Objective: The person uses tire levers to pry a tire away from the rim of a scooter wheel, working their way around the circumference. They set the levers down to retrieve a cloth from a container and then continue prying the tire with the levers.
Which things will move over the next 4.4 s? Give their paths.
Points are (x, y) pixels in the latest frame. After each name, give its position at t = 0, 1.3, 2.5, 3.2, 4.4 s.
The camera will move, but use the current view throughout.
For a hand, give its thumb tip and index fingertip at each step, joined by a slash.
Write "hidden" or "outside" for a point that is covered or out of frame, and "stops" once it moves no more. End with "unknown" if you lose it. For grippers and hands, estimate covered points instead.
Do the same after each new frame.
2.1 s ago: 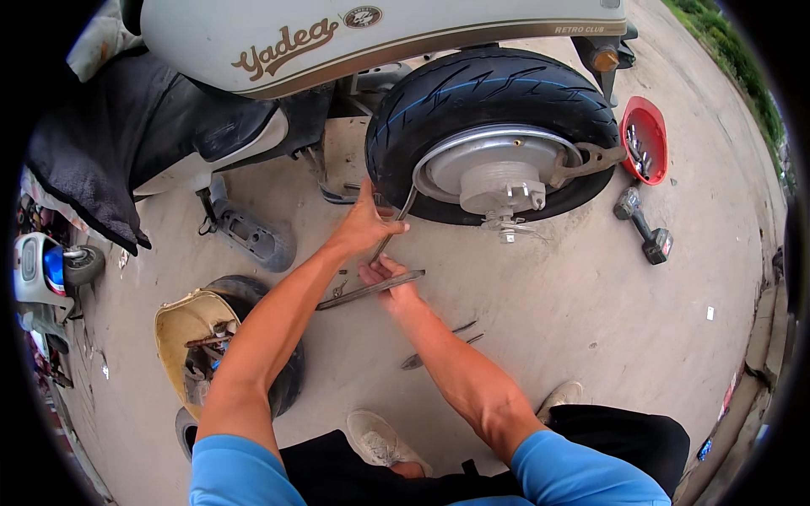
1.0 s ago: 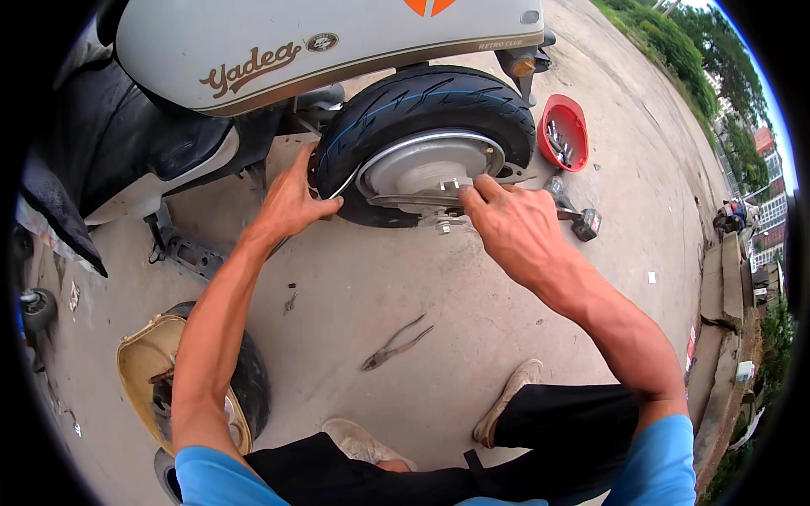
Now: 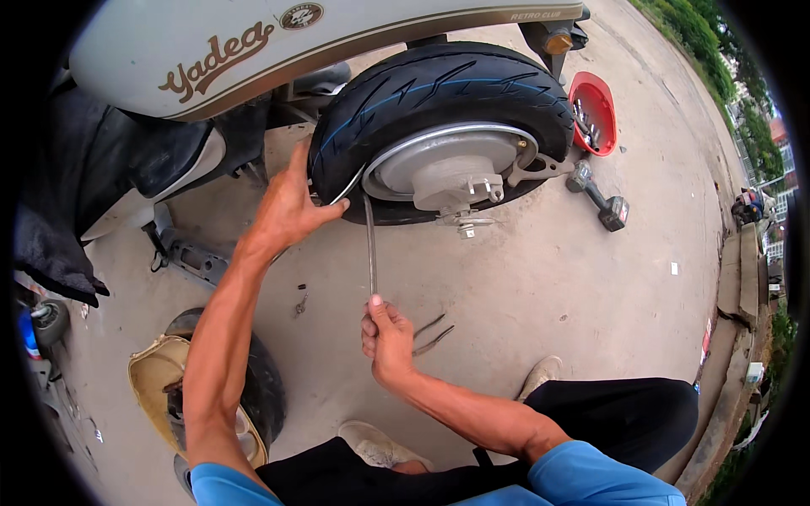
steel tire lever: (319, 215) (331, 231) (331, 231) (338, 287) (470, 282)
steel tire lever: (372, 263) (334, 237) (331, 239) (347, 243) (328, 252)
left hand: (343, 201)/(315, 137) (389, 153)/(366, 90) (370, 188)/(309, 113) (335, 274)/(338, 271) (357, 217)/(324, 166)
right hand: (371, 299)/(365, 317) (316, 261)/(313, 273) (314, 262)/(314, 265) (333, 251)/(323, 249) (510, 299)/(504, 291)

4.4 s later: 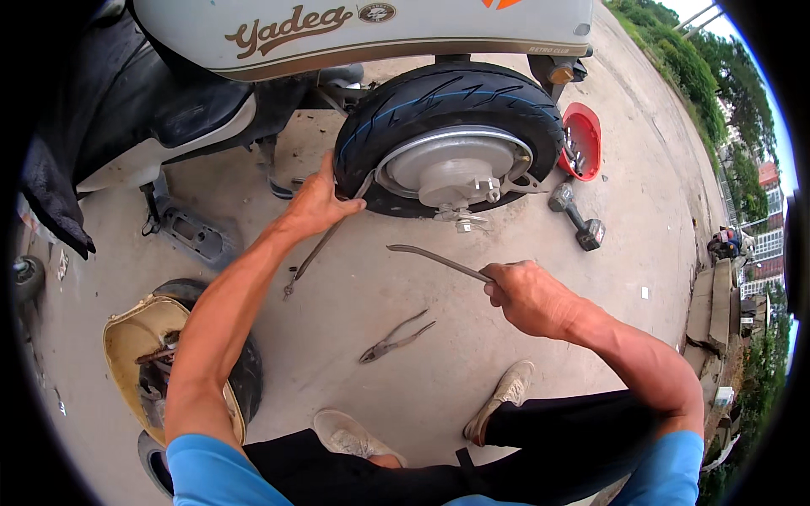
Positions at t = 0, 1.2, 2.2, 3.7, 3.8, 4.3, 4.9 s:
steel tire lever: (466, 269) (387, 261) (336, 220) (320, 220) (323, 220) (315, 225) (300, 232)
steel tire lever: (329, 234) (330, 224) (325, 218) (303, 218) (305, 220) (292, 221) (275, 238)
scooter wheel with black tire: (448, 143) (447, 145) (448, 142) (451, 143) (456, 143) (473, 146) (466, 158)
left hand: (362, 204)/(337, 154) (357, 202)/(332, 149) (382, 174)/(346, 96) (436, 144)/(409, 87) (444, 148)/(411, 80) (507, 140)/(530, 79) (507, 145)/(508, 93)
right hand: (499, 289)/(492, 283) (386, 292)/(375, 304) (299, 244)/(301, 244) (289, 248)/(292, 249) (289, 246)/(291, 248) (289, 247)/(292, 248) (277, 256)/(281, 258)

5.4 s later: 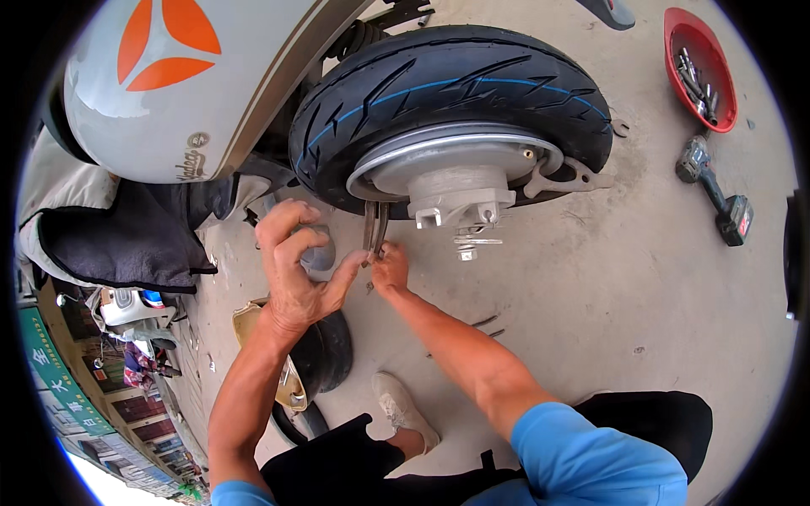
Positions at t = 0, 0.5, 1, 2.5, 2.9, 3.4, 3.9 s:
steel tire lever: (382, 228) (405, 225) (390, 229) (398, 220) (398, 223) (380, 220) (363, 206)
steel tire lever: (370, 228) (390, 225) (395, 264) (379, 218) (423, 259) (427, 252) (402, 227)
left hand: (367, 257)/(327, 207) (368, 228)/(387, 224) (381, 228)/(381, 238) (378, 230)/(360, 184) (380, 224)/(360, 182) (375, 223)/(357, 184) (356, 217)/(332, 166)
right hand: (370, 250)/(379, 247) (363, 252)/(378, 238) (372, 298)/(383, 274) (418, 224)/(409, 220) (420, 291)/(438, 303) (419, 281)/(419, 284) (380, 245)/(388, 246)

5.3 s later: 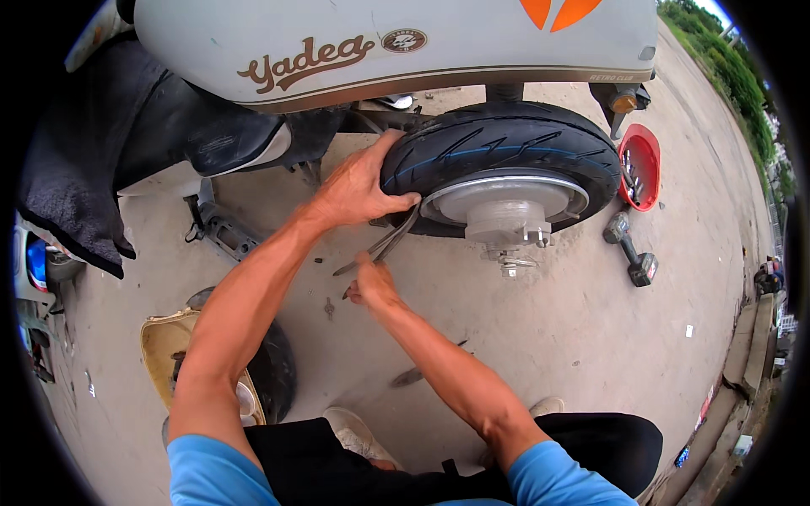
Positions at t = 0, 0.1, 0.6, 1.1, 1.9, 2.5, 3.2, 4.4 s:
steel tire lever: (383, 242) (383, 242) (374, 236) (361, 229) (338, 241) (335, 232) hidden hidden
steel tire lever: (381, 254) (383, 253) (377, 246) (366, 236) (337, 248) (332, 241) hidden hidden
scooter wheel with black tire: (499, 172) (499, 173) (503, 173) (501, 177) (502, 186) (494, 191) (495, 193) (517, 205)
left hand: (414, 201)/(404, 141) (414, 201)/(404, 147) (462, 198)/(440, 122) (495, 204)/(491, 95) (558, 199)/(578, 110) (562, 192)/(567, 135) (575, 198)/(583, 156) (571, 193)/(582, 159)
right hand: (358, 253)/(362, 269) (362, 252)/(364, 270) (353, 247)/(352, 265) (341, 246)/(348, 267) (329, 251)/(341, 271) (329, 251)/(342, 263) (320, 255)/(340, 267) (305, 255)/(311, 264)

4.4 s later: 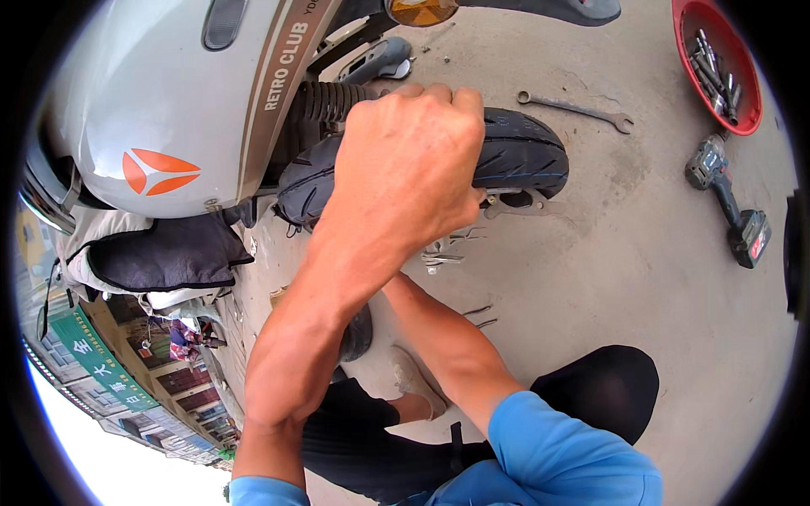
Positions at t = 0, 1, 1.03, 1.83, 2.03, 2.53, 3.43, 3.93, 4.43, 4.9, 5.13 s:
steel tire lever: hidden (395, 235) (395, 235) (432, 280) (404, 303) (358, 244) (365, 229) (385, 228) (380, 232) (412, 246) (416, 267)
steel tire lever: hidden (398, 228) (398, 228) (395, 264) (395, 264) (395, 264) (395, 264) (395, 264) (395, 264) (395, 264) (420, 261)
scooter wheel with black tire: (487, 171) (437, 149) (437, 149) (441, 149) (431, 156) (425, 158) (426, 154) (426, 157) (422, 158) (423, 163) (423, 165)
left hand: (463, 177)/(447, 127) (377, 244)/(372, 238) (378, 247)/(373, 240) (376, 214)/(367, 163) (367, 214)/(357, 164) (362, 215)/(349, 162) (365, 213)/(354, 169) (362, 212)/(352, 164) stops
right hand: (366, 230)/(381, 233) (385, 241)/(408, 230) (384, 241)/(407, 230) (424, 300)/(452, 293) (413, 337)/(423, 312) (376, 261)/(374, 256) (385, 233)/(391, 240) (403, 224)/(401, 221) (395, 218)/(398, 217) (420, 275)/(439, 262) (417, 287)/(420, 300)

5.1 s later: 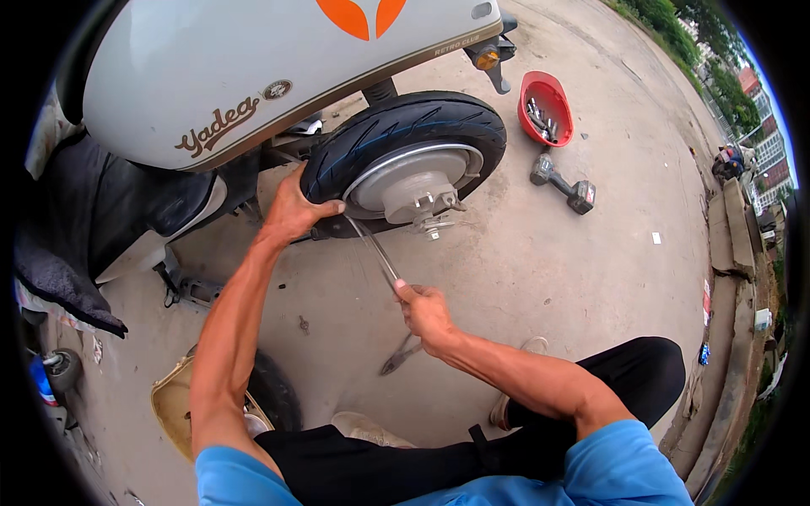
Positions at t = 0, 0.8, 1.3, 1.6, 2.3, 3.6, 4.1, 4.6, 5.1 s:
steel tire lever: (389, 266) (376, 270) (361, 280) (348, 278) (317, 259) (320, 248) stops
steel tire lever: (382, 267) (371, 266) (356, 274) (343, 274) (325, 261) (346, 271) stops
left hand: (340, 207)/(327, 165) (349, 195)/(330, 152) (344, 203)/(328, 158) (344, 199)/(332, 157) (351, 199)/(326, 147) (332, 242)/(315, 214) (345, 207)/(307, 166) (345, 211)/(315, 167) (375, 181)/(352, 138)
right hand: (396, 284)/(395, 302) (388, 284)/(404, 307) (353, 305)/(371, 324) (332, 304)/(346, 325) (289, 273)/(295, 286) (338, 296)/(348, 286) (354, 163)/(334, 130) (359, 183)/(341, 141) (413, 164)/(404, 109)

